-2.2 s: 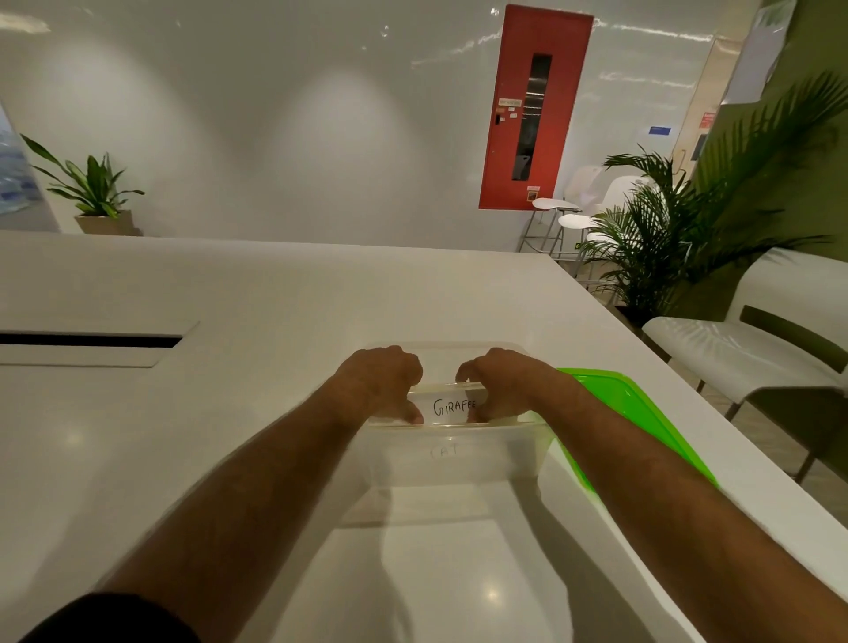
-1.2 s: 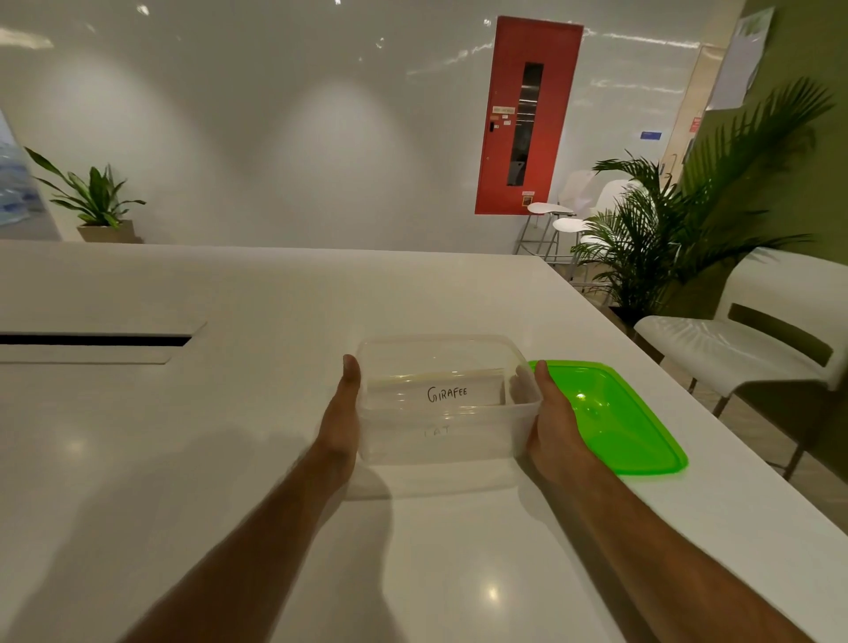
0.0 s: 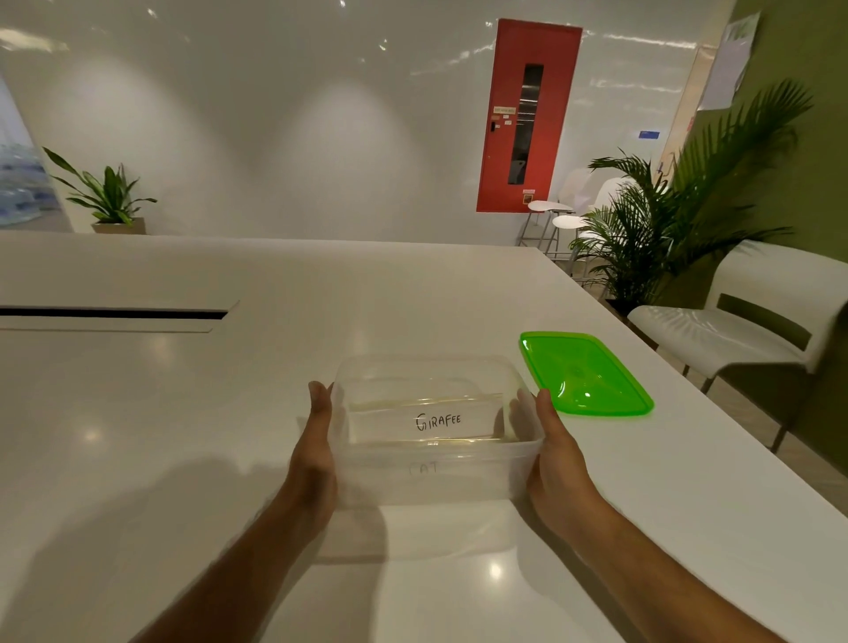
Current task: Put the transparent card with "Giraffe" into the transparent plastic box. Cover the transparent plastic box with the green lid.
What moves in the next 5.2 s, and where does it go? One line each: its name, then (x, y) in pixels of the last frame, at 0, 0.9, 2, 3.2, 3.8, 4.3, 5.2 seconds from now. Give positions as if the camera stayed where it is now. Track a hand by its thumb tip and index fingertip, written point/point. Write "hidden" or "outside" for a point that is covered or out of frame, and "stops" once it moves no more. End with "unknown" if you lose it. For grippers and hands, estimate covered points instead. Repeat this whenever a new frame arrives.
transparent plastic box: (433, 436) (432, 458) stops
green plastic lid: (584, 373) (584, 373) (589, 372) (607, 315) (481, 362) (459, 328) (468, 307)
left hand: (318, 388)/(353, 380) (485, 311)/(446, 283) (619, 360)/(570, 389) (480, 254)/(530, 292) (393, 341)/(403, 326) (400, 323)/(403, 326) (387, 312)/(380, 304)
right hand: (541, 393)/(508, 388) (663, 352)/(626, 351) (642, 370)/(633, 389) (720, 361)/(725, 343) (588, 341)/(575, 332) (543, 323)/(537, 320) (511, 321)/(487, 324)

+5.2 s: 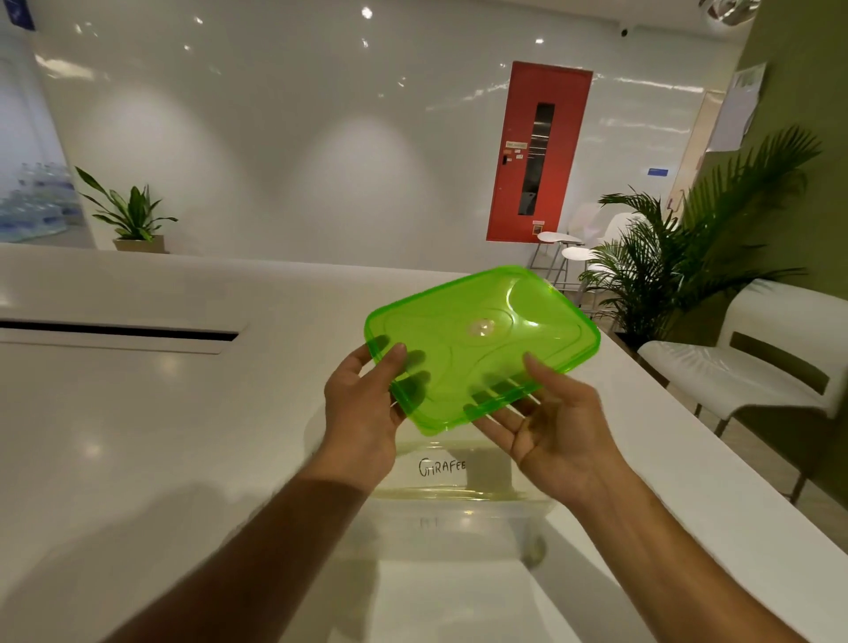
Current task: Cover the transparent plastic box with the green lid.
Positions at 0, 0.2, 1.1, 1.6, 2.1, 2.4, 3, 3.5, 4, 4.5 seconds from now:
transparent plastic box: (435, 491) (435, 491) (435, 491) (435, 491) (435, 491) (435, 491) (435, 491) (435, 491) (436, 517) (431, 519)
green plastic lid: (481, 345) (467, 359) (437, 435) (438, 447) stops
left hand: (400, 347)/(393, 338) (370, 343)/(373, 336) (343, 396)/(354, 398) (348, 408)/(351, 407) (349, 404)/(350, 404) (352, 399)/(348, 410) (373, 378)/(342, 412) (369, 382)/(342, 412) (370, 387)/(362, 412) (370, 380)/(367, 407)
right hand: (525, 363)/(500, 363) (591, 334)/(544, 343) (529, 422)/(518, 399) (524, 434)/(515, 411) (512, 396)/(503, 411) (507, 398)/(502, 416) (506, 399)/(503, 419) (506, 399)/(503, 417) (507, 400)/(501, 419) (509, 428)/(510, 449)

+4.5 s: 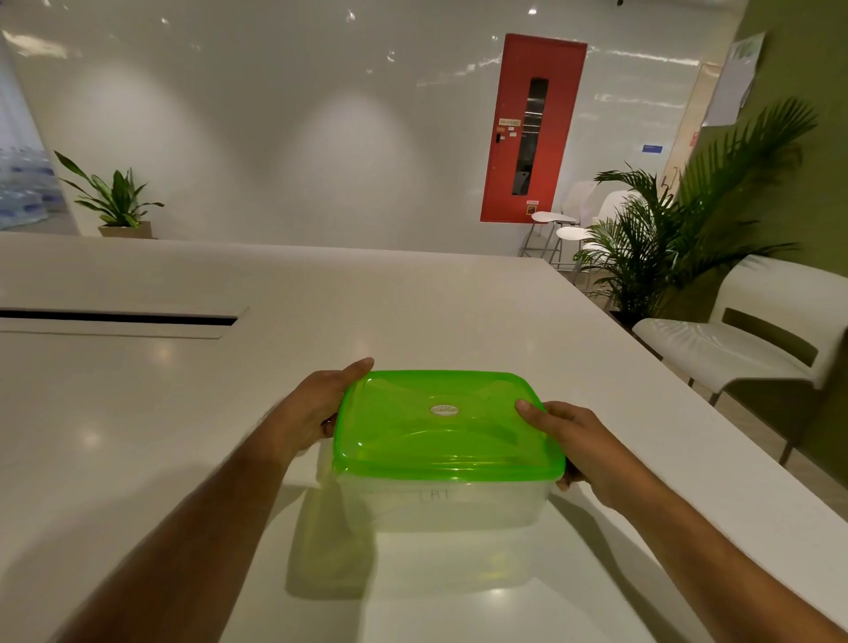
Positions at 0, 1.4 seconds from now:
left hand: (376, 359)/(373, 387) (377, 457)/(340, 508)
right hand: (516, 402)/(516, 423) (536, 426)/(528, 427)

